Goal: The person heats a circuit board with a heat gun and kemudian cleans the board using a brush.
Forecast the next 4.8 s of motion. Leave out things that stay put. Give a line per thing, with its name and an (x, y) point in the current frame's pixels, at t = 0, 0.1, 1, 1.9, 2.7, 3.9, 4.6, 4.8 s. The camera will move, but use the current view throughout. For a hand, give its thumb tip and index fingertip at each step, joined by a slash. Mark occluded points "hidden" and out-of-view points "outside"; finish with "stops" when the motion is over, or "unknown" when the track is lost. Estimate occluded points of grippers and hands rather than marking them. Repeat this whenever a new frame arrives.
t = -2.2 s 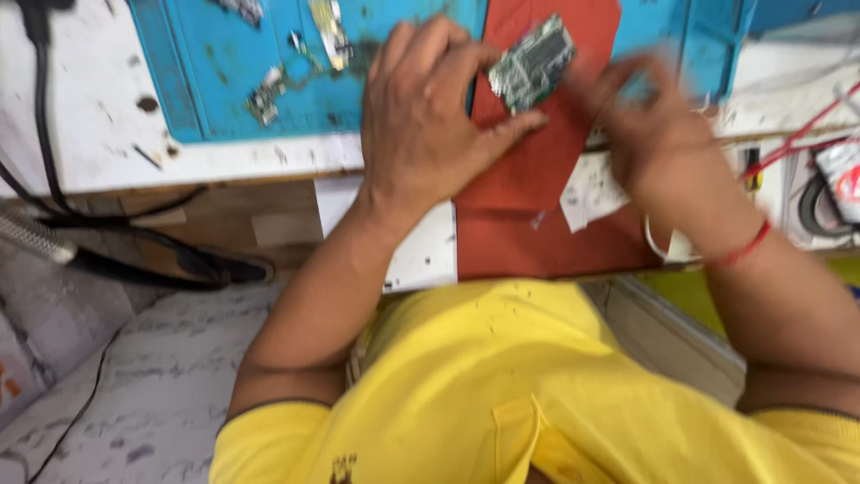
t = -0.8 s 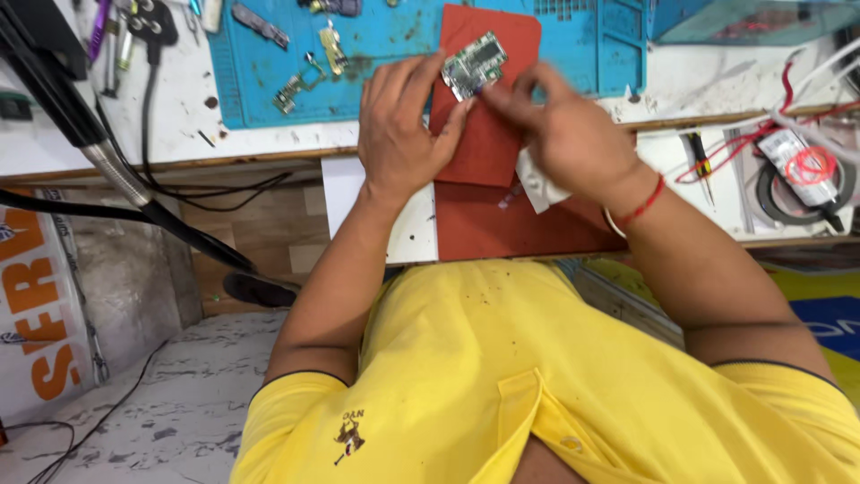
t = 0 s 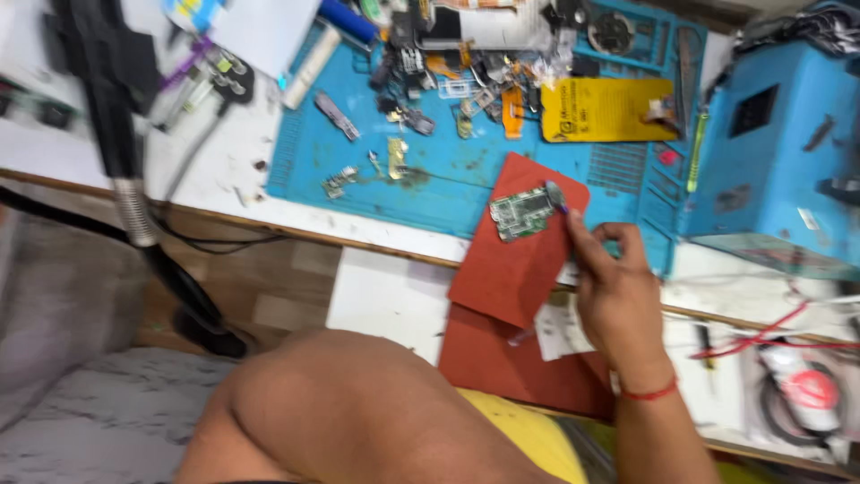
small green circuit board: (524, 212) (524, 212) (553, 174) (547, 176) (541, 173) (530, 179) stops
purple-handled cleaning brush: (562, 206) (591, 165) (572, 187) (583, 168) (549, 193) (559, 177) (532, 189) (536, 186)
left hand: (631, 367)/(640, 254) (610, 314)/(610, 220) (537, 212)/(533, 151) (538, 205)/(528, 160) (535, 200)/(529, 138) (525, 205)/(526, 143) (529, 206)/(530, 131) (530, 206)/(530, 132)
right hand: (587, 243)/(569, 200) (611, 223)/(597, 179) (603, 246)/(569, 190) (604, 232)/(580, 181) (602, 229)/(577, 187) (593, 231)/(559, 183) stops

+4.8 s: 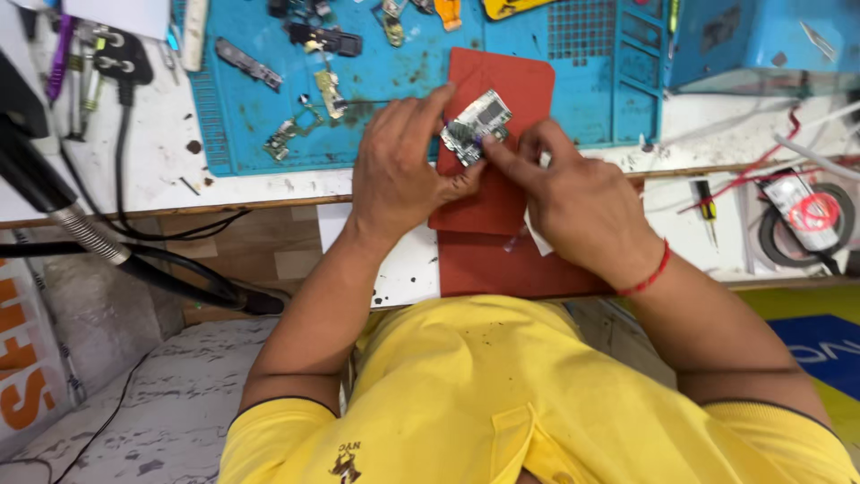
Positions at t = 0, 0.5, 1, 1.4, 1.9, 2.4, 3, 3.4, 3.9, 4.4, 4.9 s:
small green circuit board: (476, 126) (474, 124) (471, 134) (473, 130) (476, 129) (481, 126) (478, 125) (477, 130) (479, 122) (478, 121) (485, 108)
purple-handled cleaning brush: (477, 136) (502, 94) (475, 120) (492, 106) (501, 120) (473, 161) (493, 119) (510, 140) (512, 102) (506, 128) (476, 145)
left hand: (479, 159)/(450, 81) (478, 157)/(447, 78) (471, 163)/(447, 64) (470, 162)/(444, 67) (476, 165)/(454, 88) (471, 166)/(454, 89) (476, 169)/(456, 85) (478, 167)/(453, 116) (477, 158)/(449, 117) (472, 158)/(453, 109) (481, 161)/(460, 95)
right hand: (546, 163)/(499, 122) (553, 154)/(505, 111) (563, 106)/(503, 107) (567, 96)/(508, 98) (557, 161)/(496, 133) (539, 196)/(499, 147) (546, 181)/(495, 134) (555, 189)/(516, 137) (557, 176)/(517, 124) (556, 188)/(511, 134) (541, 191)/(505, 132)

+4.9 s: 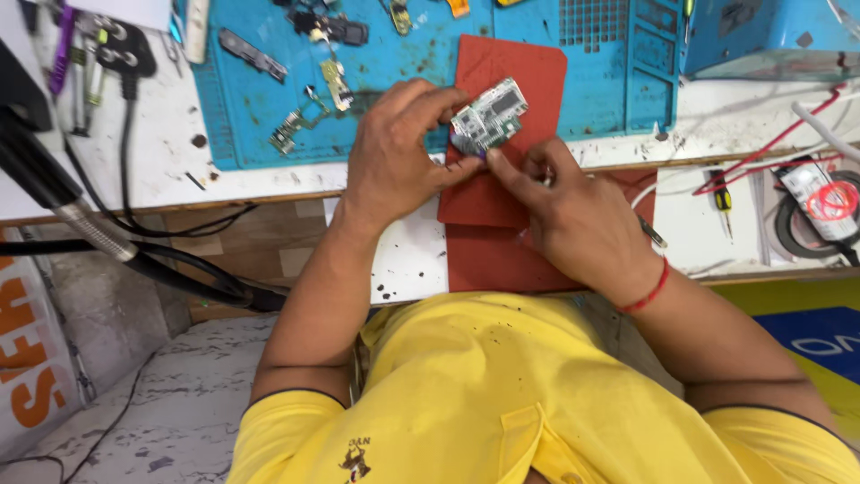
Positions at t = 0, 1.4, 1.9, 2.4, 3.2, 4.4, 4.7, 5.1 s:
small green circuit board: (489, 116) (480, 130) (478, 130) (478, 123) (474, 115) (481, 122) (481, 131) (476, 120)
purple-handled cleaning brush: (480, 152) (502, 96) (515, 117) (508, 112) (473, 148) (503, 129) (511, 106) (498, 131)
left hand: (485, 167)/(464, 103) (475, 166)/(454, 118) (474, 166)/(452, 118) (477, 170)/(450, 113) (474, 163)/(453, 96) (474, 170)/(458, 97) stops
right hand: (544, 197)/(508, 138) (555, 155)/(521, 107) (554, 181)/(515, 129) (553, 177)/(506, 130) (543, 182)/(498, 134) (551, 170)/(500, 132) stops

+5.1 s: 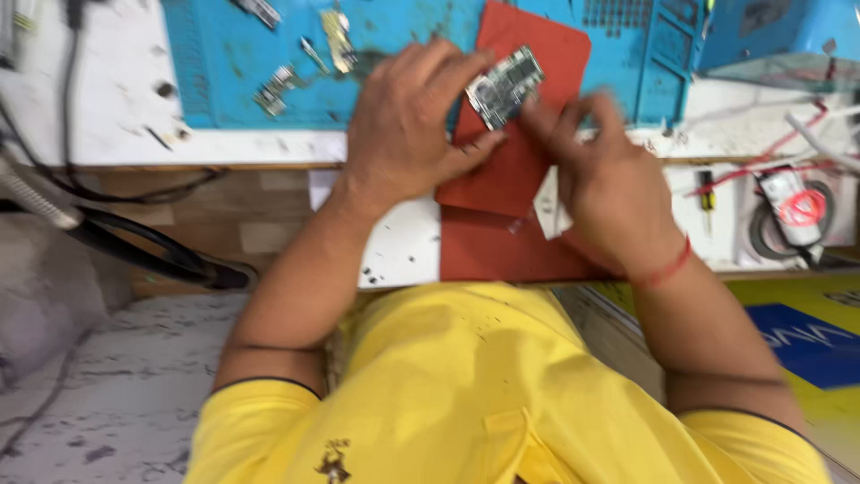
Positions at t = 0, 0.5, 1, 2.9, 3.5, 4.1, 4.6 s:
purple-handled cleaning brush: (524, 102) (508, 110) (524, 99) (539, 75) (536, 93) (534, 94) (493, 109)
left hand: (492, 141)/(491, 58) (495, 136)/(488, 58) (494, 135)/(487, 51) (495, 122)/(486, 60) (488, 124)/(479, 68) (478, 126)/(475, 54) (480, 123)/(477, 45)
right hand: (576, 153)/(532, 103) (569, 157)/(528, 108) (578, 163)/(531, 100) (573, 141)/(532, 97) (577, 148)/(547, 84) (570, 150)/(534, 98) (569, 142)/(524, 86)

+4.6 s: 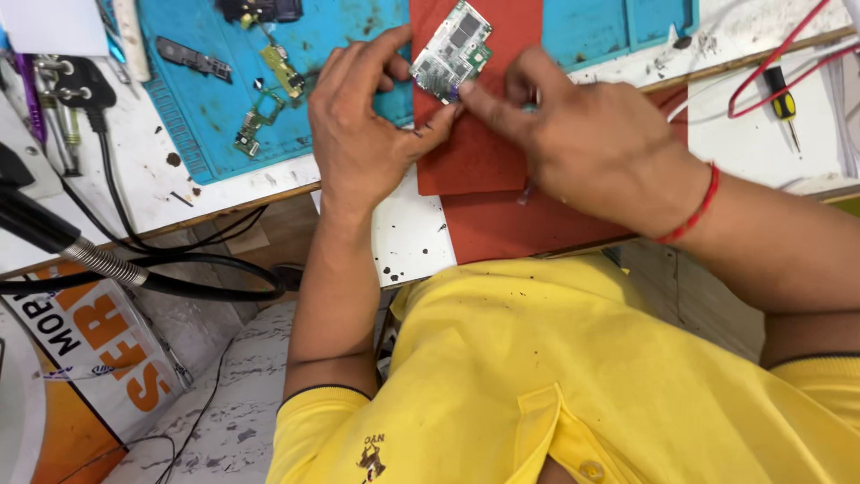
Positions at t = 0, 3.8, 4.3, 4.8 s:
small green circuit board: (451, 51) hidden (444, 60) (440, 64)
purple-handled cleaning brush: (453, 89) (459, 88) (458, 91) (418, 57)
right hand: (550, 98)/(477, 54) (562, 97)/(494, 80) (535, 111)/(462, 81) (529, 97)/(452, 70)

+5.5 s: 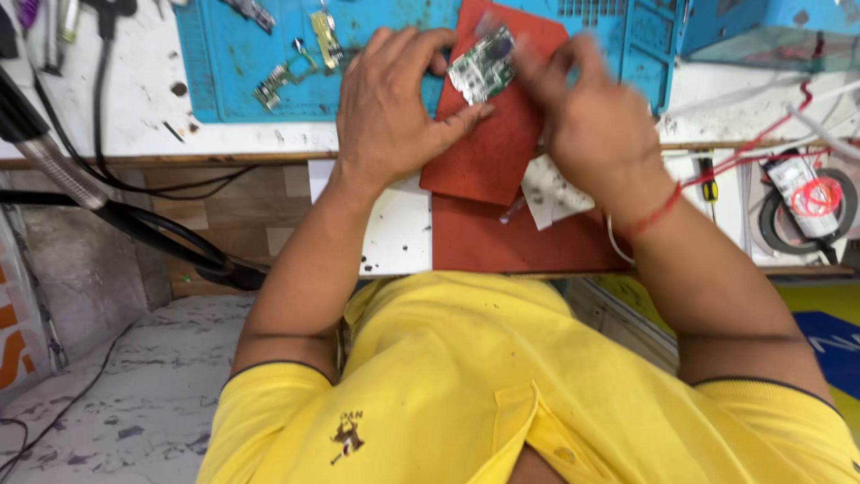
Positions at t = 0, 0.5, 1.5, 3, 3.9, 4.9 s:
small green circuit board: (484, 66) (487, 58) (499, 65) (504, 64) (503, 66) (491, 75)
purple-handled cleaning brush: (508, 44) (480, 91) (490, 74) (521, 79) (496, 95) hidden
left hand: (482, 110)/(453, 47) (486, 109)/(456, 15) (481, 103)/(464, 58) (474, 105)/(472, 55) (480, 107)/(470, 51) (479, 105)/(459, 59)
right hand: (560, 104)/(509, 60) (562, 115)/(514, 75) (584, 73)/(534, 53) (585, 118)/(532, 90) (566, 140)/(525, 94) (571, 120)/(537, 82)

